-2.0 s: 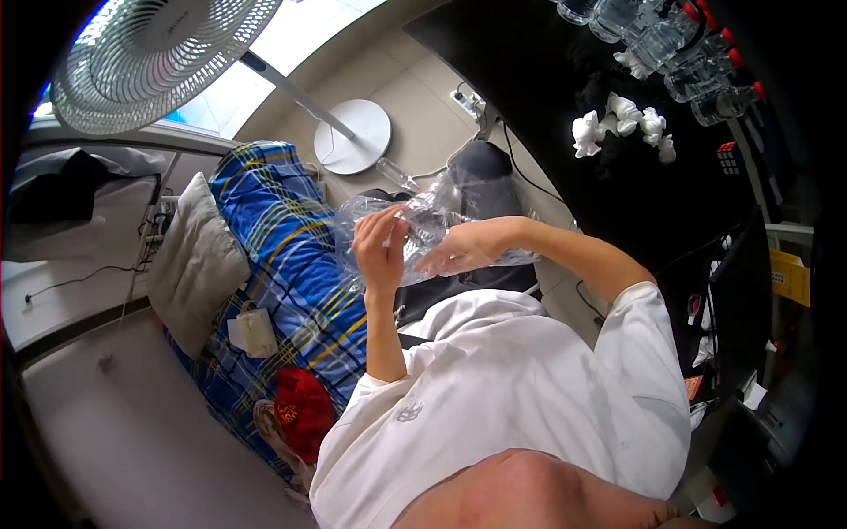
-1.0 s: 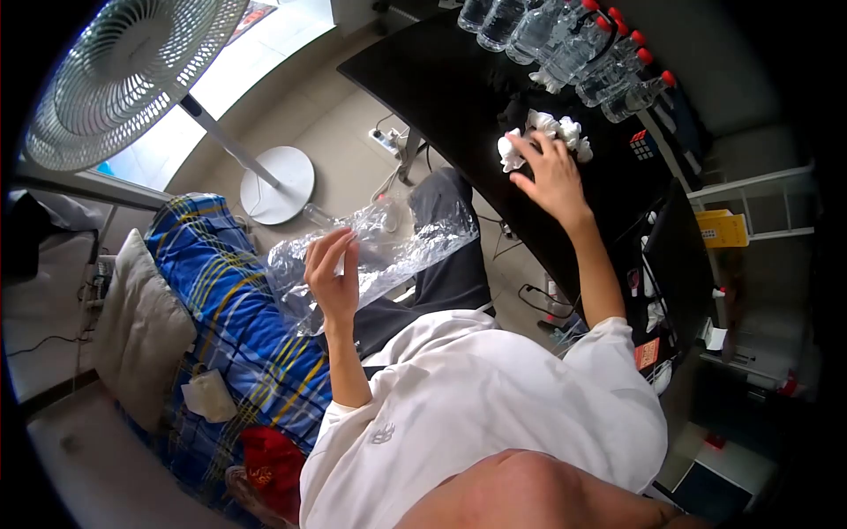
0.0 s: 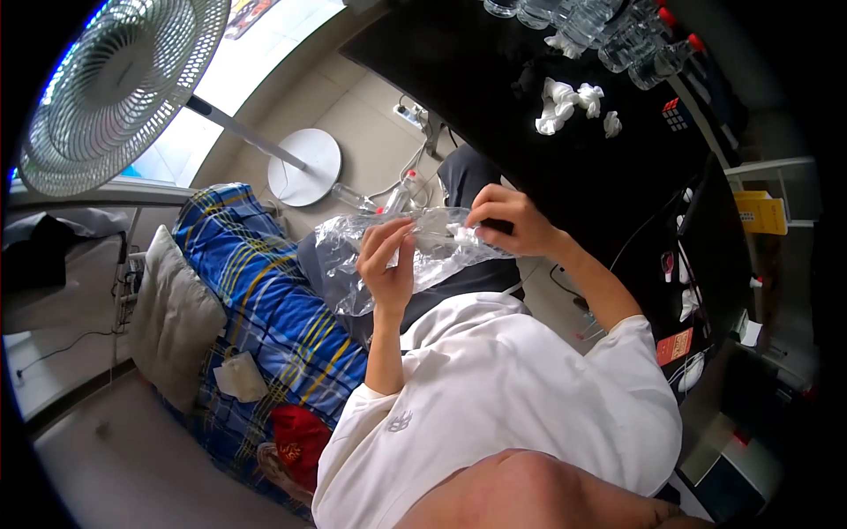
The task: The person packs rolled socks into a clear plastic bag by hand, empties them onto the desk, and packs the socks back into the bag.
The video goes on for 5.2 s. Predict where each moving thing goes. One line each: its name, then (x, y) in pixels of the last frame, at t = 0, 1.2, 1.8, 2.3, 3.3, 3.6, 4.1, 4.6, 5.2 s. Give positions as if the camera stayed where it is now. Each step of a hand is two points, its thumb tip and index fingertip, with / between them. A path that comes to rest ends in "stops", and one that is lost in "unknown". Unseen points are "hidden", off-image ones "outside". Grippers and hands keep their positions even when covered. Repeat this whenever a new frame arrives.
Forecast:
clear plastic bag: (404, 254) (407, 243) (394, 244) (419, 244) (424, 245) (423, 241) (415, 251) (411, 248) (427, 241)
rolled white sock: (551, 118) (551, 118) (551, 118) (551, 118) (528, 130) (533, 156) (423, 225) hidden hidden
left hand: (410, 234)/(410, 225) (356, 237)/(357, 232) (312, 258)/(314, 248) (345, 240)/(346, 233) (336, 239)/(336, 232) (339, 241)/(338, 234) (348, 242)/(348, 233) (338, 256)/(337, 244) (375, 244)/(375, 231)
right hand: (478, 230)/(473, 224) (474, 252)/(463, 232) (487, 211)/(489, 206) (494, 205)/(495, 199) (533, 151)/(536, 146) (545, 164)/(555, 167) (481, 242)/(478, 230) (487, 205)/(489, 199) (488, 204)/(482, 182)

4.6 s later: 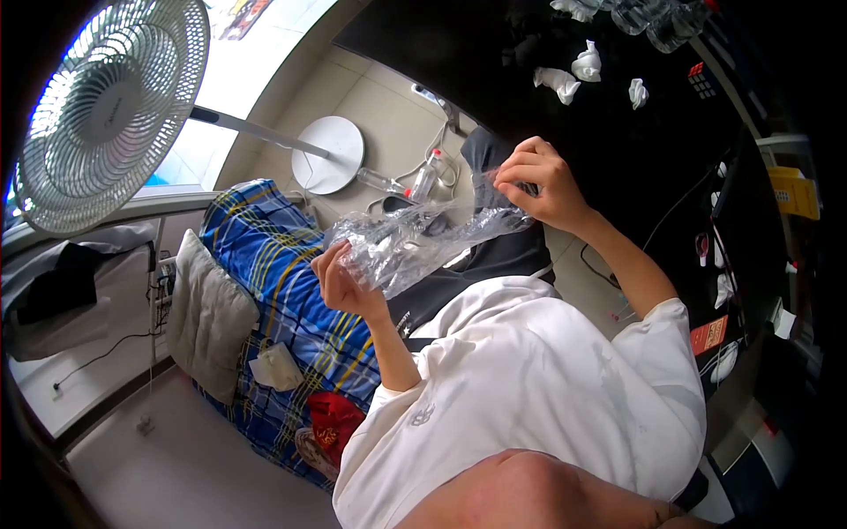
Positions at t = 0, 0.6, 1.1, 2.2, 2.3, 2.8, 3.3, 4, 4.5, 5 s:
clear plastic bag: (423, 241) (441, 232) (438, 234) (460, 249) (460, 247) (448, 241) (456, 234) (452, 225) (470, 231) (479, 221)
rolled white sock: (557, 82) (557, 82) (557, 82) (557, 82) (557, 82) (557, 82) (556, 93) (484, 215) (470, 221) (457, 226)
bunch of white and black socks: (606, 77) (606, 77) (606, 77) (606, 77) (606, 77) (606, 77) (606, 77) (606, 77) (606, 77) (617, 95)
left hand: (350, 255)/(349, 242) (387, 239)/(384, 227) (411, 243)/(403, 238) (387, 264)/(380, 259) (384, 263)/(378, 259) (354, 265)/(349, 262) (370, 242)/(366, 239) (392, 232)/(385, 230) (405, 233)/(399, 230) (406, 231)/(401, 228)
right hand: (503, 189)/(505, 183) (504, 188)/(495, 165) (503, 188)/(495, 168) (504, 193)/(499, 176) (504, 193)/(498, 176) (552, 127)/(554, 95) (570, 112)/(578, 102) (517, 203)/(510, 190) (547, 146)/(538, 130) (576, 107)/(576, 81)

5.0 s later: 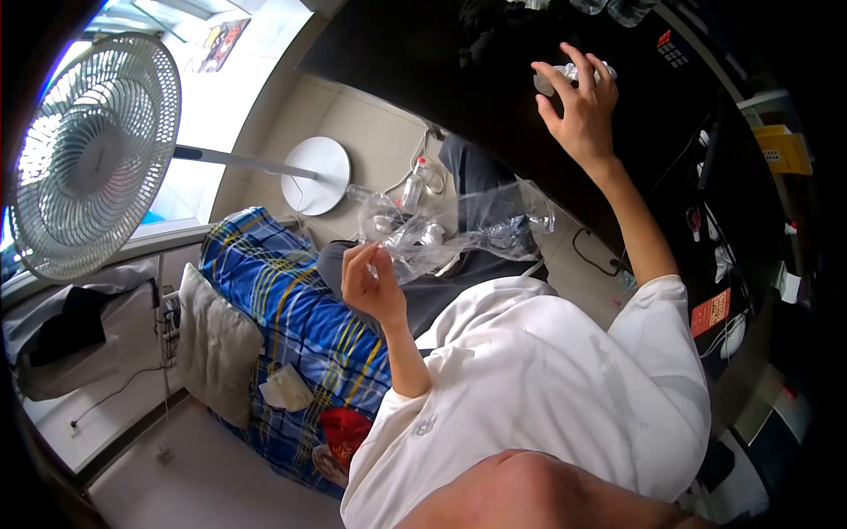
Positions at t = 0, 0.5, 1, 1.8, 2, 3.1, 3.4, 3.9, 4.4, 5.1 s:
clear plastic bag: (453, 227) (456, 228) (445, 228) (438, 232) (430, 227) (428, 228) (431, 215) (438, 224) (437, 207) (428, 259)
bunch of white and black socks: (573, 78) (565, 85) (535, 142) (493, 196) (469, 214) (451, 211) (441, 203) (433, 212) (416, 210) hidden
left hand: (382, 247)/(377, 245) (382, 245)/(376, 242) (377, 242)/(372, 240) (385, 240)/(380, 238) (392, 241)/(387, 239) (390, 244)/(387, 242) (375, 250)/(371, 247) (348, 260)/(347, 255) (347, 257)/(337, 249) (338, 263)/(331, 259)
right hand: (539, 97)/(534, 71) (542, 94)/(548, 76) (568, 126)/(524, 125) (512, 201)/(488, 194) (483, 229)/(471, 211) (475, 228)/(451, 209) (481, 200)/(471, 196) (494, 161)/(485, 155) (505, 142)/(497, 137) (511, 123)/(507, 114)

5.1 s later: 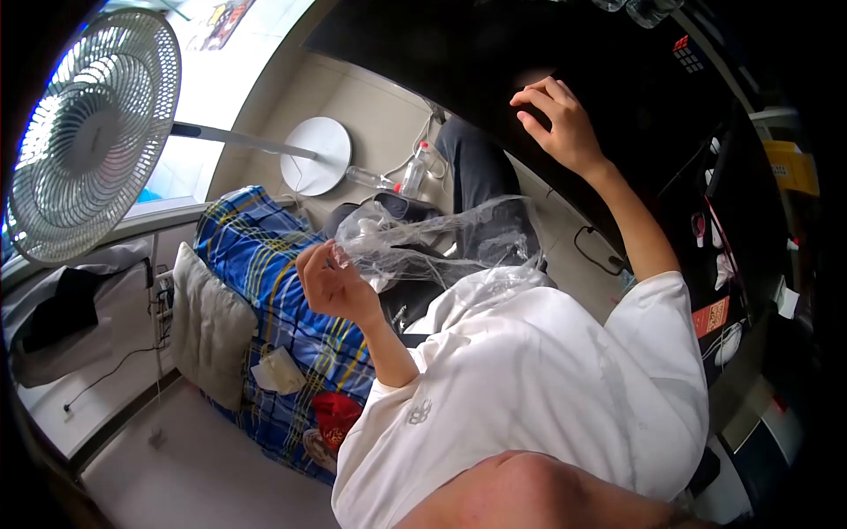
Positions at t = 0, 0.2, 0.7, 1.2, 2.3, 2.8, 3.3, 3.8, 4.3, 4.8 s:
clear plastic bag: (430, 246) (432, 248) (428, 253) (429, 254) (403, 300) (406, 323) (472, 233) (461, 222) (412, 210) (397, 213)
left hand: (337, 246)/(329, 242) (338, 244)/(330, 239) (334, 250)/(328, 244) (337, 250)/(330, 246) (366, 317)/(360, 319) (414, 337)/(408, 318) (424, 247)/(431, 231) (372, 204)/(376, 192) (354, 217)/(353, 206) (339, 231)/(335, 221)
right hand: (523, 112)/(519, 103) (522, 111)/(519, 103) (524, 111)/(520, 101) (520, 171)/(513, 163) (441, 330)/(391, 312) (464, 362)/(394, 351) (457, 302)/(422, 263) (613, 109)/(625, 66) (536, 145)/(512, 105) (528, 70)/(519, 26)

